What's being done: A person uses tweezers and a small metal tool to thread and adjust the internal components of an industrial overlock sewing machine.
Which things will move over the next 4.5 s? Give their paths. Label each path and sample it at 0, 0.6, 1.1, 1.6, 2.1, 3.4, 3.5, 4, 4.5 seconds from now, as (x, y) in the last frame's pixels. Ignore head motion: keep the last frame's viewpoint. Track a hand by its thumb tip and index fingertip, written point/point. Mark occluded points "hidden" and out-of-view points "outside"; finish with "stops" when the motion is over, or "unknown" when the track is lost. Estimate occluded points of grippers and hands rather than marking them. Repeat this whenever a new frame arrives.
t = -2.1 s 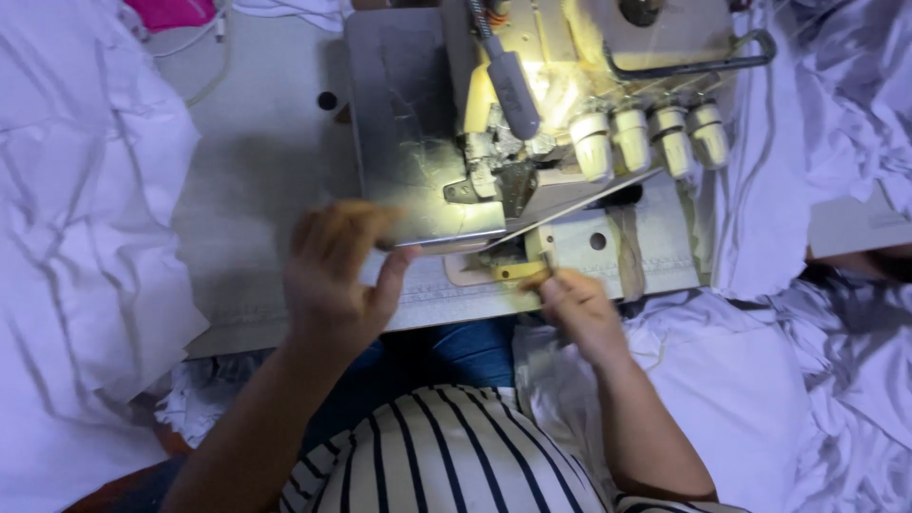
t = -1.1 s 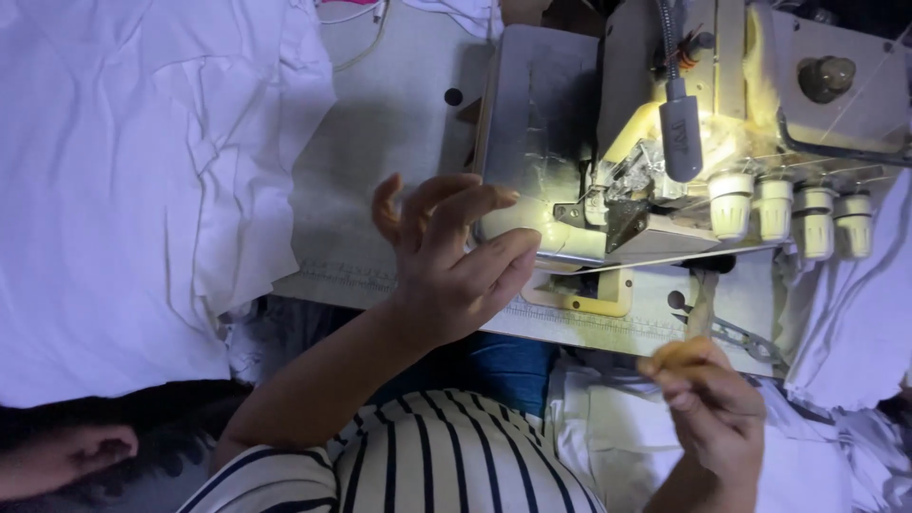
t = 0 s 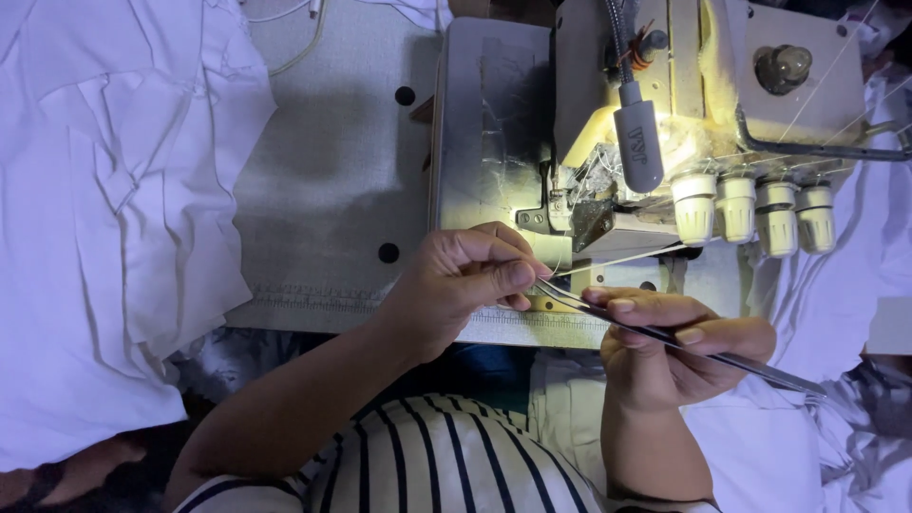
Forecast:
long metal tweezers: (678, 342) (672, 327) (600, 279) (589, 263) (588, 259) (565, 260) stops
left hand: (535, 278)/(546, 273) (509, 259)/(559, 220) (533, 200)/(527, 202) (536, 197)/(532, 205) (534, 193)/(531, 203) stops
right hand: (635, 336)/(691, 339) (642, 319)/(685, 329) (599, 275)/(622, 306) (577, 243)/(597, 263) (576, 239)/(596, 260) (554, 238)/(567, 252) stops

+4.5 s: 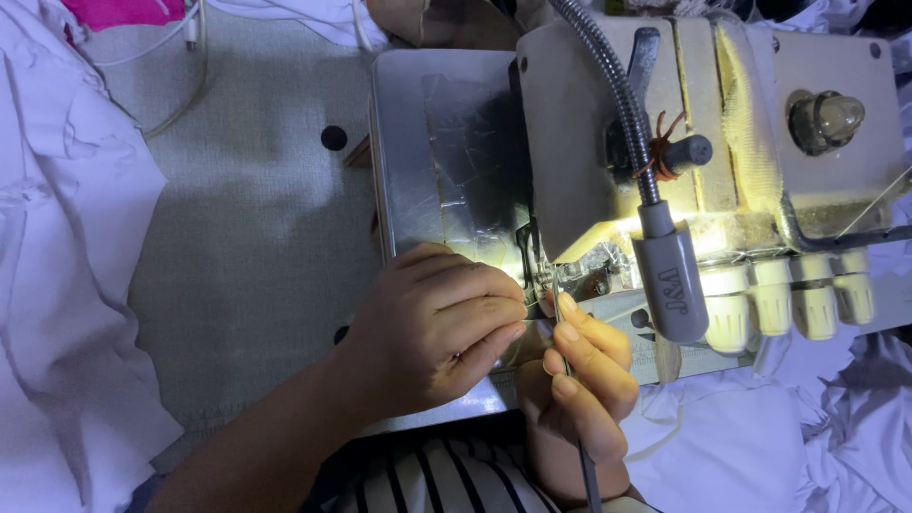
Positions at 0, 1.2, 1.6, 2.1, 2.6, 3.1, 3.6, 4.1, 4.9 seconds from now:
long metal tweezers: (574, 396) (616, 404) (730, 353) (790, 396) (606, 396) (564, 364) (733, 333) (737, 340) outside
metal thread snips: (719, 359) (719, 359) (719, 359) (755, 412) (608, 486) (567, 478) (735, 349) (724, 359) (724, 359)
left hand: (520, 313)/(514, 323) (528, 321)/(525, 321) (518, 341)/(516, 337) (520, 408)/(510, 385) (484, 403)/(479, 399) (495, 395)/(498, 409) (487, 307)/(532, 306) (557, 292)/(582, 323) (524, 379)/(541, 396)
right hand: (555, 363)/(576, 386) (598, 400)/(623, 414) (706, 348)/(707, 334) (750, 378)/(752, 369) (593, 411)/(554, 395) (520, 368)/(523, 410) (724, 332)/(721, 325) (729, 342)/(736, 322) (705, 501)/(770, 508)

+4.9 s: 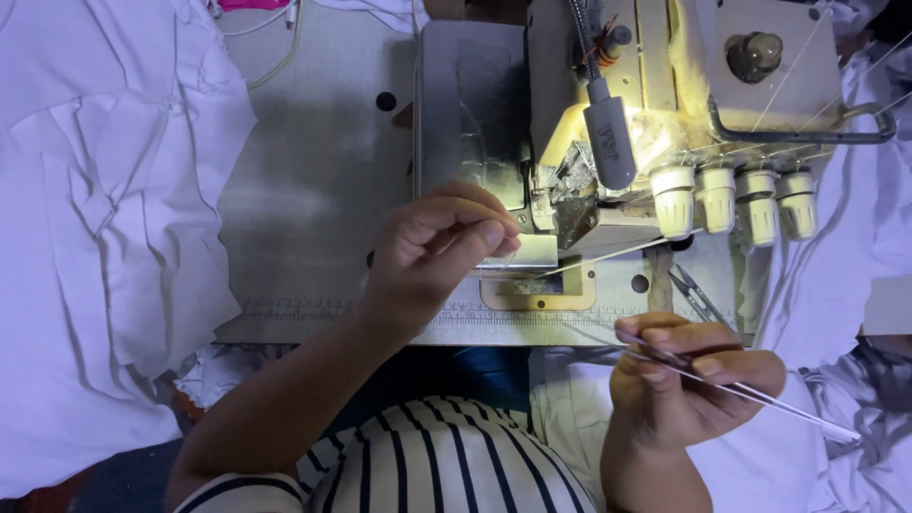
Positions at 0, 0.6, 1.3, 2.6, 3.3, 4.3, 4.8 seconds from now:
long metal tweezers: (734, 386) (641, 352) (642, 318) (586, 258) (587, 256) (579, 258) (576, 260)
white sewing thread: (543, 214) (565, 227) (579, 205) hidden hidden hidden hidden
left hand: (503, 232)/(514, 241) (533, 246)/(550, 244) (521, 205)/(512, 209) (486, 178)/(495, 186) stops
right hand: (648, 360)/(701, 365) (598, 334)/(648, 357) (607, 294)/(648, 315) (572, 224)/(594, 255) (571, 224)/(594, 253) (566, 220)/(584, 251) (563, 224)/(582, 254)

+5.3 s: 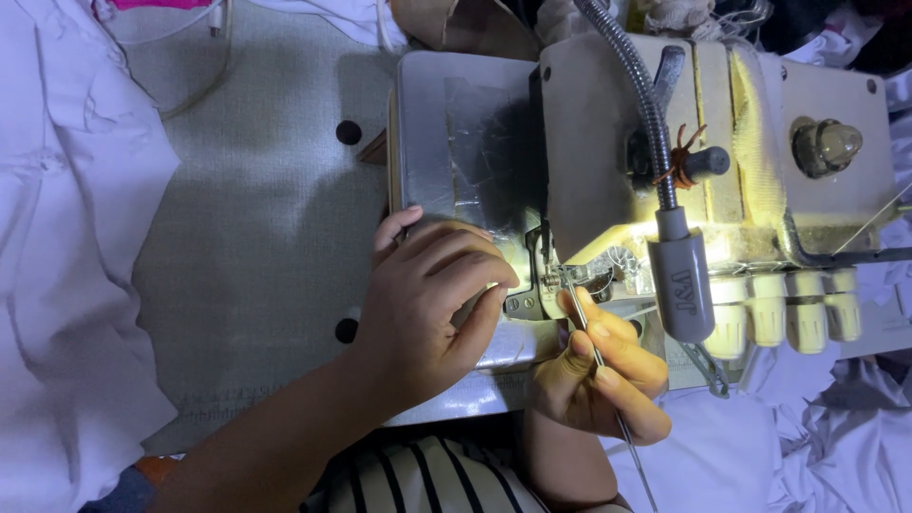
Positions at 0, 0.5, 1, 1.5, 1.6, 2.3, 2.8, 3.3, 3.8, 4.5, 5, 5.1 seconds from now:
long metal tweezers: (610, 388) (611, 388) (613, 386) (612, 385) (611, 385) (611, 385) (610, 385) (613, 385) (612, 385) (699, 404) (691, 370) (691, 381)
left hand: (494, 277)/(504, 298) (491, 277)/(505, 298) (492, 277)/(505, 299) (491, 277)/(503, 298) (492, 278)/(503, 299) (493, 277)/(505, 299) (492, 277)/(505, 299) (494, 277)/(508, 297) (492, 278)/(507, 295) (536, 315)/(551, 318) (613, 335)/(641, 345) (610, 330)/(618, 337)
right hand: (592, 340)/(614, 378) (591, 337)/(613, 374) (594, 335)/(616, 374) (592, 337)/(614, 374) (592, 337)/(614, 374) (592, 337)/(615, 377) (592, 335)/(616, 373) (592, 333)/(619, 375) (593, 334)/(620, 377) (666, 369)/(718, 406) (665, 356)/(695, 363) (670, 373)/(700, 375)

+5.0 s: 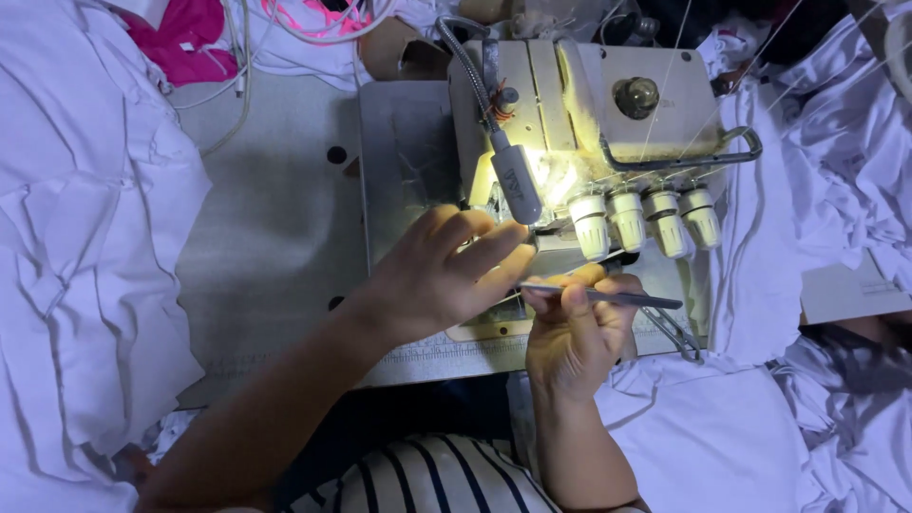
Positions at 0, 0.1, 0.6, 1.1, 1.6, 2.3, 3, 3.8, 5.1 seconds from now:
long metal tweezers: (601, 295) (602, 304) (668, 310) (630, 349) (562, 394) (548, 388) (542, 384) (674, 300) (591, 398)
metal thread snips: (667, 326) (667, 326) (649, 309) (612, 362) (539, 348) (525, 344) (523, 341) (646, 304) (644, 315)
white sewing thread: hidden hidden hidden hidden hidden hidden hidden (432, 231) (466, 315)
left hand: (500, 245)/(526, 254) (504, 247)/(513, 253) (487, 305)/(482, 309) (515, 317)/(482, 342) (507, 322)/(521, 319) (506, 321)/(523, 317) (505, 321)/(517, 311) (387, 257)/(375, 261) (437, 330)/(452, 333)
right hand: (578, 285)/(607, 290) (583, 299)/(611, 300) (649, 319)/(657, 300) (616, 345)/(607, 330) (511, 350)/(538, 319) (501, 345)/(525, 328) (496, 341)/(519, 328) (673, 321)/(653, 285) (543, 389)/(588, 388)

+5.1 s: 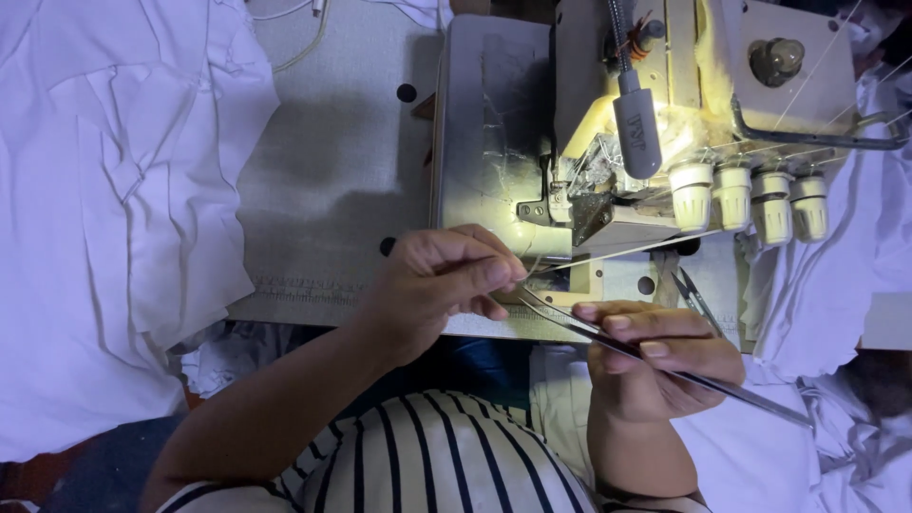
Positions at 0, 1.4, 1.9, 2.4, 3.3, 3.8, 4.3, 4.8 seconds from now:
long metal tweezers: (661, 362) (608, 281) (587, 262) stops
white sewing thread: (539, 261) (578, 178) hidden hidden hidden hidden hidden hidden
left hand: (506, 271)/(519, 278) (504, 170)/(516, 168) (501, 174)/(509, 176) (501, 169)/(508, 175) (499, 169)/(506, 173) (498, 165)/(505, 173) stops
right hand: (609, 346)/(658, 352) (593, 253)/(612, 270) (572, 234)/(589, 247) (568, 233)/(585, 246) (567, 232)/(584, 243) (572, 230)/(589, 245) (573, 229)/(588, 244) (575, 239)/(594, 255)

